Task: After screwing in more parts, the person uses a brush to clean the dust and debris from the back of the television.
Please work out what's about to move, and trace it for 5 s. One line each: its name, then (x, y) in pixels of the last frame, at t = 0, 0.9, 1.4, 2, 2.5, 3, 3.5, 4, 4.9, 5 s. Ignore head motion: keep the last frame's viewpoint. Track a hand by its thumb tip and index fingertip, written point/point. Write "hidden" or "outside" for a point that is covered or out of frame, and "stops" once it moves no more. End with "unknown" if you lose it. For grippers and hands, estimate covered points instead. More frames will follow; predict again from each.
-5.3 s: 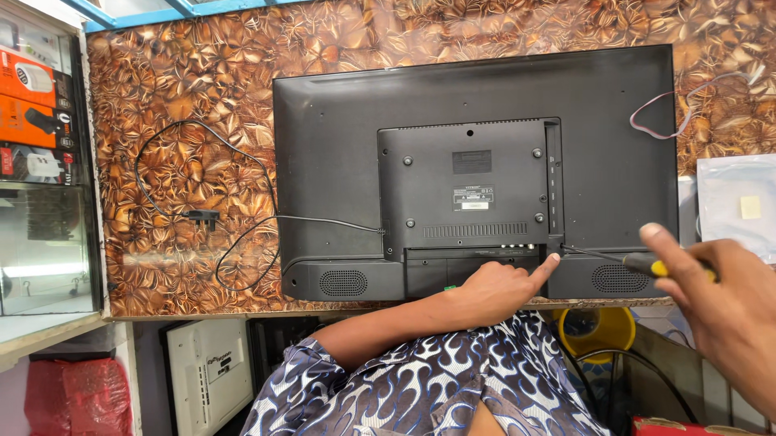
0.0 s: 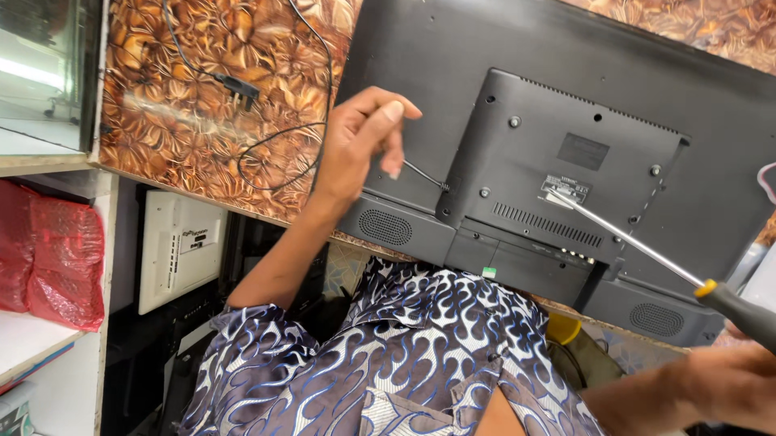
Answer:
yellow and black screwdriver: hidden (648, 277) (645, 275) (633, 278) (642, 236) outside outside outside (658, 83) (630, 73)
small screw: hidden (493, 185) (490, 177) (491, 175) (486, 154) (630, 74) (664, 72) (704, 74) (540, 64) (528, 62)
left hand: (401, 115)/(417, 122) (489, 185)/(510, 193) (488, 182)/(508, 189) (487, 180)/(507, 183) (478, 163)/(504, 158) (480, 160)/(471, 137) (456, 152)/(473, 110) (448, 149)/(462, 122) (485, 177)/(465, 130) (485, 177)/(464, 132)

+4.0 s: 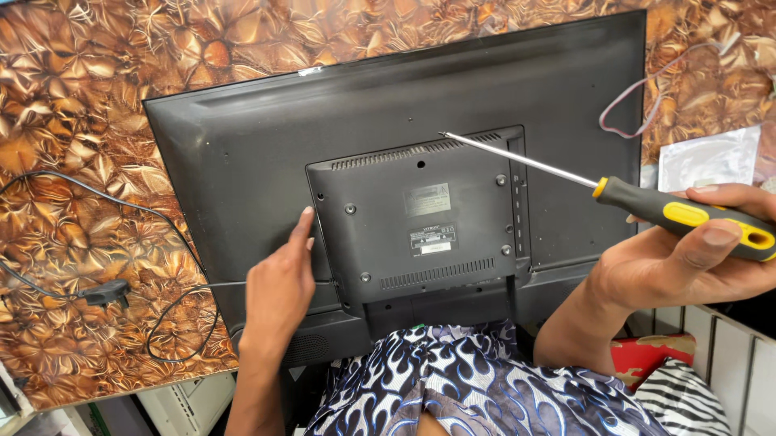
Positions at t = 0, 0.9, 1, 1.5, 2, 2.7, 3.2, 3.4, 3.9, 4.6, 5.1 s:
yellow and black screwdriver: (616, 194) (347, 247) (320, 247) (268, 252) (260, 266) (265, 265) (263, 254) (258, 258) (258, 254) (272, 212) (283, 188)
small screw: (443, 133) (248, 266) (237, 267) hidden hidden hidden hidden hidden hidden hidden hidden
left hand: (307, 253)/(307, 220) (353, 260)/(315, 223) (354, 259)/(316, 224) (362, 255)/(318, 223) (362, 253)/(317, 222) (360, 250)/(318, 218) (359, 250)/(316, 217) (359, 250)/(317, 217) (353, 248)/(314, 215) stops
right hand: (731, 229)/(727, 214) (381, 259)/(402, 213) (349, 255)/(363, 211) (294, 257)/(272, 220) (312, 284)/(262, 277) (365, 246)/(237, 273) (270, 260)/(314, 225) (297, 242)/(242, 244) (285, 277)/(206, 229) (278, 207)/(244, 188) (265, 184)/(286, 141)

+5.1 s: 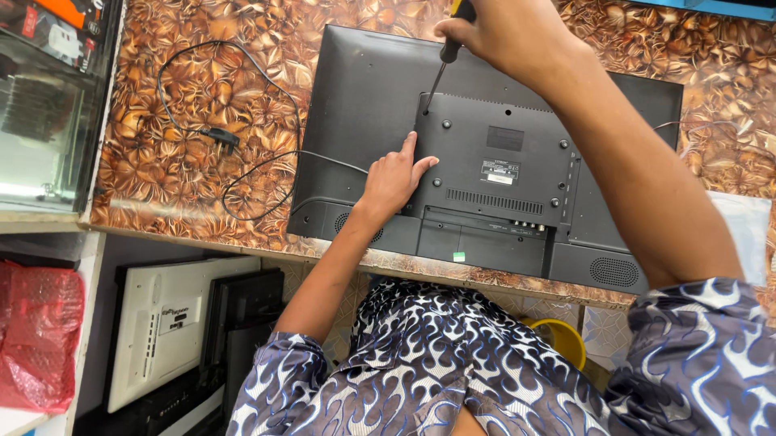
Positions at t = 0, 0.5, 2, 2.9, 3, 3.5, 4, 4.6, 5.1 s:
yellow and black screwdriver: (450, 50) (508, 163) (548, 227) (551, 237) (548, 240) (543, 211) (468, 185) (440, 187) (419, 197)
small screw: hidden hidden hidden (420, 205) (423, 215) (418, 184) (405, 191) hidden hidden
left hand: (436, 166)/(413, 141) (378, 159)/(411, 144) (413, 203)/(417, 180) (423, 215)/(418, 208) (425, 226)/(421, 219) (430, 241)/(413, 202) (428, 271)/(411, 217) (426, 272)/(411, 220) (427, 273)/(404, 219)
right hand: (444, 39)/(473, 12) (551, 157)/(571, 160) (610, 237)/(621, 243) (610, 249)/(627, 253) (603, 253)/(620, 252) (604, 214)/(627, 216) (480, 178)/(507, 163) (443, 184)/(459, 164) (420, 210)/(440, 197)

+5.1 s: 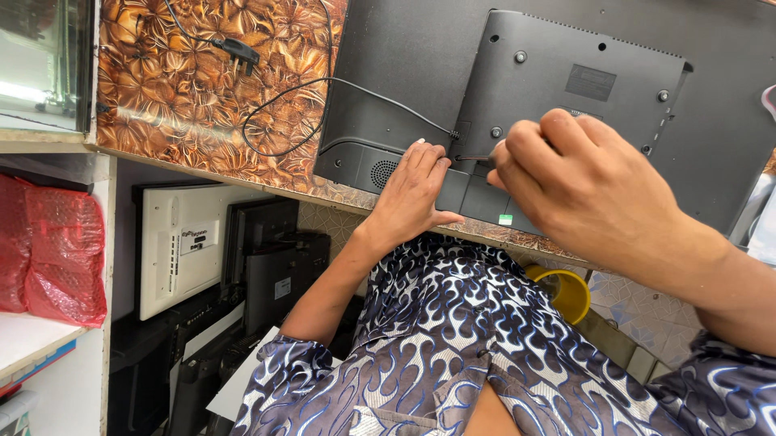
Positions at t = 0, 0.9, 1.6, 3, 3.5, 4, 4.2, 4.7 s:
yellow and black screwdriver: (491, 159) (487, 165) (489, 157) (510, 142) (592, 185) (581, 219) (573, 223) (557, 235)
left hand: (465, 232)/(448, 170) (462, 226)/(441, 181) (463, 226)/(441, 181) (464, 227)/(444, 179) (233, 79)/(238, 66) (127, 18)/outside (139, 7)/outside outside
right hand: (492, 176)/(518, 161) (491, 207)/(506, 144) (493, 186)/(507, 139) (494, 153)/(519, 104) (686, 177)/(666, 165) (667, 217)/(639, 207) (650, 228)/(629, 228) (621, 243)/(645, 243)

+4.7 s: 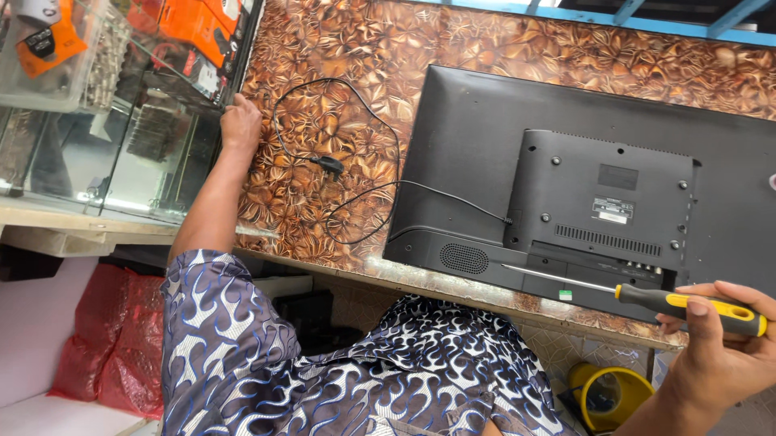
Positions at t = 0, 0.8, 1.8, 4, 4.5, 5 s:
yellow and black screwdriver: (632, 296) (642, 294) (650, 297) (615, 298) (644, 302) hidden
left hand: (247, 111)/(244, 108) (250, 132)/(238, 113) (250, 129)/(242, 115) (258, 130)/(247, 128) (222, 96)/(238, 100) (256, 98)/(257, 105)
right hand: (699, 297)/(721, 298) (713, 298)/(735, 297) (724, 303)/(746, 298) (693, 269)/(666, 266) (725, 310)/(696, 300) unknown

